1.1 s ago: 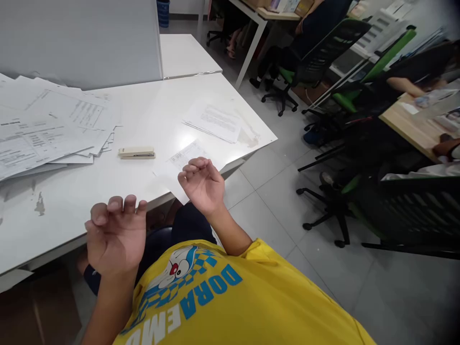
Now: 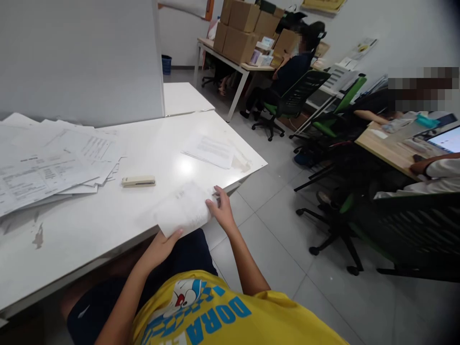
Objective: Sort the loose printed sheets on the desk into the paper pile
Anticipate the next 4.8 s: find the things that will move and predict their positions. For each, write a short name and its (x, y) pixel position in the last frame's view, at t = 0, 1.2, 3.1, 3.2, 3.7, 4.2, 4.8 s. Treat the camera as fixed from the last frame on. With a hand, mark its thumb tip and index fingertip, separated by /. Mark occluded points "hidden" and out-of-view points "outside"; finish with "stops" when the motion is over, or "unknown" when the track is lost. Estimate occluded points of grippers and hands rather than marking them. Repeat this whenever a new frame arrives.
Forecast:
printed sheets with gray table: (184, 209) (184, 181) (7, 160) (20, 161) stops
printed sheets with text paragraphs: (211, 150) (211, 150) (211, 150) (211, 150) (226, 172) (225, 173) (226, 177)
left hand: (182, 224)/(177, 212) (143, 188)/(150, 173) (145, 188)/(145, 170) (145, 188)/(145, 169) (145, 186)/(146, 169) (142, 186)/(145, 171) (141, 186)/(144, 172)
right hand: (207, 199)/(213, 186) (204, 188)/(204, 182) (51, 165)/(62, 147) (90, 153)/(102, 136) (216, 181)/(220, 177) (199, 175)/(204, 158) (199, 171)/(198, 170)

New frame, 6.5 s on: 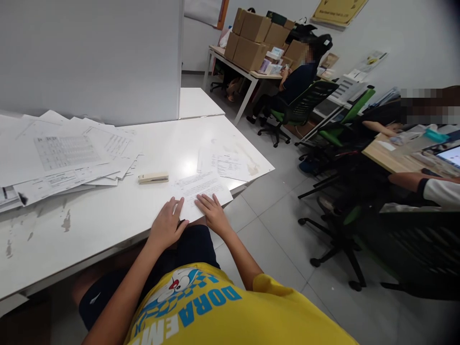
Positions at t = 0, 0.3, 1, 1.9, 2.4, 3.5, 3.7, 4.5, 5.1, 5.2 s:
printed sheets with text paragraphs: (201, 193) (198, 196) (201, 181) (193, 186) (190, 180) (54, 144) (85, 146) stops
printed form sheets with heading: (224, 164) (224, 164) (224, 164) (224, 164) (224, 164) (224, 164) (224, 164) (239, 171) (235, 168) (234, 167)
left hand: (187, 219)/(184, 199) (187, 221)/(186, 206) (171, 191)/(157, 174) (160, 192)/(161, 175) (157, 185)/(162, 177) (151, 187)/(154, 179) (149, 182)/(148, 170) (151, 181)/(151, 171) (150, 181)/(152, 171) (151, 183)/(154, 173)
right hand: (206, 212)/(192, 200) (213, 207)/(208, 191) (226, 181)/(226, 175) (214, 186)/(213, 178) (211, 184)/(210, 177) (97, 146)/(108, 142) (157, 146)/(157, 141) (220, 177)/(224, 172) stops

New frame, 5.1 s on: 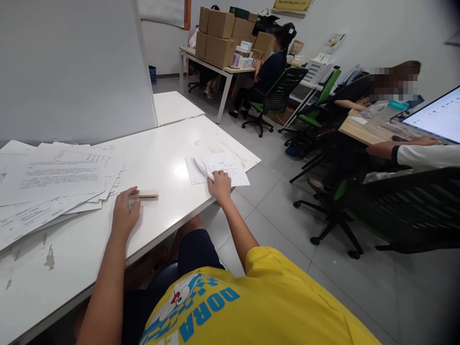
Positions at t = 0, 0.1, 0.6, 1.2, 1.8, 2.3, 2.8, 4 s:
printed form sheets with heading: (221, 170) (219, 169) (192, 193) (184, 191) (177, 198) (181, 188) (187, 202) (181, 203)
left hand: (136, 200)/(137, 189) (137, 201)/(139, 190) (164, 202)/(160, 190) (157, 196)/(155, 195) (149, 199)/(145, 196) (141, 205)/(141, 193) (146, 209)/(147, 191) (142, 208)/(150, 191)
right hand: (209, 178)/(212, 176) (210, 178)/(210, 176) (171, 224)/(167, 211) (205, 185)/(209, 178) (205, 184)/(206, 183) (205, 186)/(203, 182) (211, 198)/(208, 194) (206, 197)/(204, 193)

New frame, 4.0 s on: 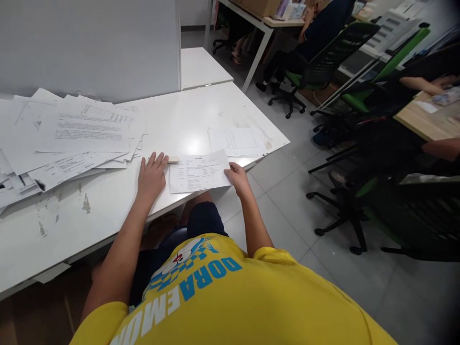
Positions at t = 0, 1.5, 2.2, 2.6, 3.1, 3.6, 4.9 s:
printed form sheets with heading: (200, 172) (96, 122) stops
printed sheets with faint lined form: (234, 141) (234, 141) (244, 140) (249, 143) (217, 146) (195, 156) (206, 169)
left hand: (161, 172)/(169, 157) (156, 165)/(150, 152) (157, 167)/(153, 152) (157, 167)/(152, 152) (176, 167)/(178, 154) (172, 173)/(169, 171) (167, 170)/(165, 153)
right hand: (225, 170)/(222, 166) (216, 137)/(229, 127) (238, 155)/(244, 147) (233, 156)/(238, 146) (216, 162)/(216, 149) (210, 167)/(221, 150) (229, 172)/(224, 166)

